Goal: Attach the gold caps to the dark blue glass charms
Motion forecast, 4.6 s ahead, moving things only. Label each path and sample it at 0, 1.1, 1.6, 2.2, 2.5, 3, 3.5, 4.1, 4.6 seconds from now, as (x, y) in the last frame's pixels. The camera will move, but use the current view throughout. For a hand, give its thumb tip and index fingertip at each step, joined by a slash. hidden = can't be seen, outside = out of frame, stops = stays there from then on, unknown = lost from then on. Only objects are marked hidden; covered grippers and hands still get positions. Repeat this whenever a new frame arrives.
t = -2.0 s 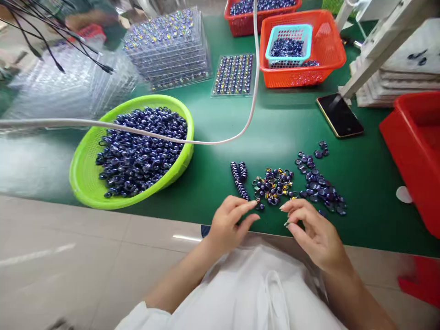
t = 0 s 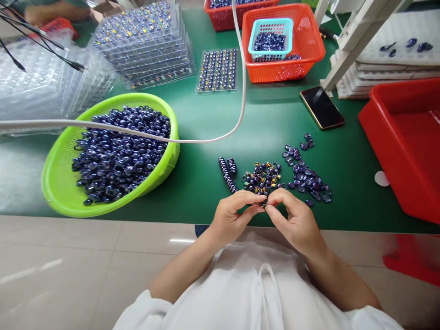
left hand: (262, 208)/(269, 201) (259, 209)/(265, 205) (259, 211)/(264, 207) (263, 207)/(265, 200) (263, 200)/(260, 197) (262, 203)/(261, 200) (261, 203)/(270, 199) (266, 206)/(268, 203) (264, 204)/(265, 201)
right hand: (269, 206)/(271, 213) (263, 206)/(265, 212) (262, 208)/(265, 214) (263, 203)/(270, 207) (268, 212)/(268, 198) (267, 210)/(266, 208) (269, 206)/(266, 209) (268, 203)/(269, 206) (267, 217)/(253, 219)

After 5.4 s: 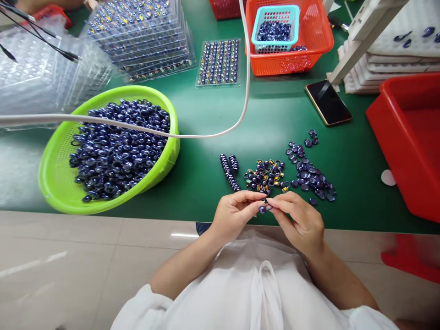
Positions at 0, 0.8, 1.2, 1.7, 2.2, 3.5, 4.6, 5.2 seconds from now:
dark blue charm with gold cap: (263, 209) (267, 211) (269, 212) (273, 213) (264, 205) (262, 204) (269, 213) (269, 211)
dark blue ring shell: (266, 203) (269, 205) (270, 207) (275, 207) (267, 199) (265, 198) (271, 205) (271, 205)
dark blue oval cover: hidden hidden hidden hidden (312, 202) (267, 196) (270, 203) (270, 202)
left hand: (267, 203)/(266, 198) (264, 207)/(266, 201) (265, 208)/(268, 207) (272, 208)/(273, 206) (269, 200)/(268, 196) (265, 198)/(263, 193) (265, 207)/(272, 205) (263, 207)/(271, 205)
right hand: (273, 208)/(266, 202) (273, 205)/(268, 203) (273, 205)/(268, 206) (310, 198)/(305, 195) (301, 194)/(298, 193) (270, 203)/(268, 198) stops

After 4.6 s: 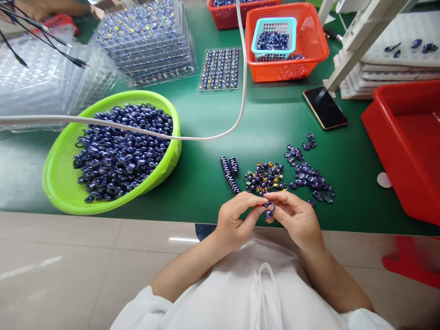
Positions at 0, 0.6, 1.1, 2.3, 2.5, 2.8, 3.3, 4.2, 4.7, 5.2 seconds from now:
dark blue charm with gold cap: (269, 214) (269, 212) (267, 210) (265, 213) (263, 213) (259, 210) hidden hidden hidden hidden
dark blue charm with gold cap: (284, 191) (284, 191) (284, 191) (284, 191) (284, 191) (284, 191) (284, 190) (275, 198) (267, 209) (267, 216)
left hand: (264, 208)/(271, 206) (263, 207)/(270, 205) (265, 203)/(266, 202) (273, 221)/(274, 207) (270, 221)/(272, 210) (266, 222)/(264, 202) (146, 154)/(124, 138) (268, 206)/(271, 199) (265, 209)/(263, 203) (267, 211)/(262, 205)
right hand: (267, 207)/(266, 198) (269, 206)/(266, 199) (272, 205)/(269, 199) (271, 216)/(260, 211) (268, 217)/(259, 210) (262, 214)/(252, 206) (291, 192)/(285, 180) (282, 200)/(281, 197) (275, 214)/(274, 213) (272, 222)/(268, 220)

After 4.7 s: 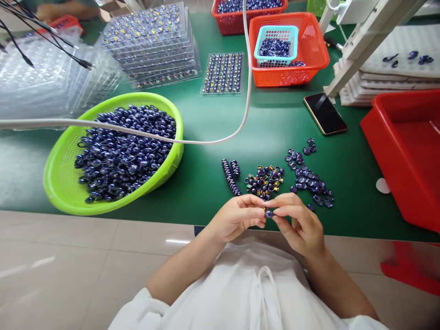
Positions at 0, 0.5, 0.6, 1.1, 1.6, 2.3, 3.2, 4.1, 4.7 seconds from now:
dark blue charm with gold cap: (268, 213) (268, 219) (267, 215) (268, 211) (270, 218) (270, 218) (263, 201) (291, 200) (290, 204)
dark blue ring shell: hidden hidden hidden (239, 194) (239, 194) (237, 197) (273, 247) hidden hidden
left hand: (266, 213)/(264, 207) (268, 215)/(263, 208) (267, 212)/(261, 205) (268, 209)/(264, 204) (253, 213)/(256, 208) (247, 197)/(252, 194) (261, 197)/(267, 193) (250, 194)/(252, 189) (237, 193)/(241, 192)
right hand: (275, 217)/(275, 216) (273, 225)/(270, 224) (273, 227)/(270, 224) (270, 215)/(274, 207) (275, 216)/(276, 221) (276, 217)/(276, 224) (268, 198)/(266, 200) (295, 199)/(295, 202) (294, 205)/(294, 209)

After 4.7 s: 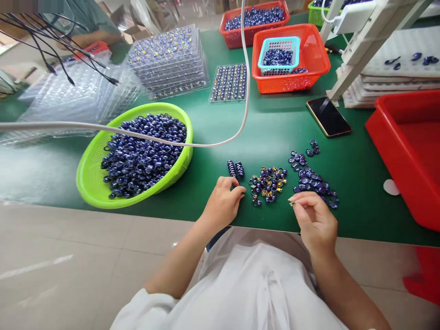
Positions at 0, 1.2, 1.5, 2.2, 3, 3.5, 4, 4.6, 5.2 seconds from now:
dark blue charm with gold cap: (291, 204) (273, 203) (269, 202) (267, 205) (265, 205) (264, 209) (269, 202) (263, 208) (264, 210)
dark blue ring shell: (241, 193) (267, 198) (268, 201) (266, 204) (264, 199) (264, 202) (270, 198) (265, 201) (266, 205)
left hand: (241, 193)/(245, 192) (269, 203)/(269, 194) (269, 206)/(275, 199) (266, 207)/(276, 201) (264, 201)/(263, 199) (266, 203)/(266, 200) (271, 207)/(272, 200) (265, 198)/(265, 195) (268, 201)/(268, 199)
right hand: (296, 205)/(296, 208) (278, 205)/(278, 207) (274, 202)/(275, 207) (271, 204)/(275, 208) (274, 208)/(274, 204) (271, 211)/(266, 208) (272, 203)/(275, 204) (276, 213)/(272, 208) (274, 224)/(260, 218)

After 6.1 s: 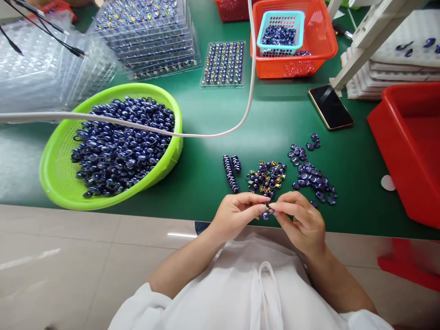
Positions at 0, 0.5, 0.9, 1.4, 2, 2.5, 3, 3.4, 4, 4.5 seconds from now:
dark blue charm with gold cap: (265, 215) (266, 212) (267, 214) (268, 214) (271, 213) (261, 199) (265, 202) (258, 199) (265, 205) (271, 211)
dark blue ring shell: (267, 208) (269, 207) (269, 208) (270, 208) (274, 207) (265, 194) (268, 195) (261, 193) (267, 199) (272, 204)
dark blue oval cover: (314, 204) (314, 204) (314, 204) (314, 204) (314, 206) (313, 207) (281, 201) (271, 198) (269, 197) (272, 200)
left hand: (270, 207)/(271, 202) (267, 208)/(272, 202) (266, 208)/(272, 203) (266, 209)/(272, 206) (268, 207)/(272, 204) (265, 196)/(263, 191) (271, 199)/(268, 193) (263, 197)/(261, 191) (266, 201)/(267, 195) (267, 206)/(276, 202)
right hand: (276, 210)/(270, 208) (277, 210)/(273, 208) (276, 210)/(272, 206) (274, 208)/(271, 208) (309, 206)/(304, 203) (312, 208)/(307, 201) (283, 204)/(283, 202) (275, 204)/(273, 201) (272, 204)/(270, 200) (270, 205)/(268, 196)

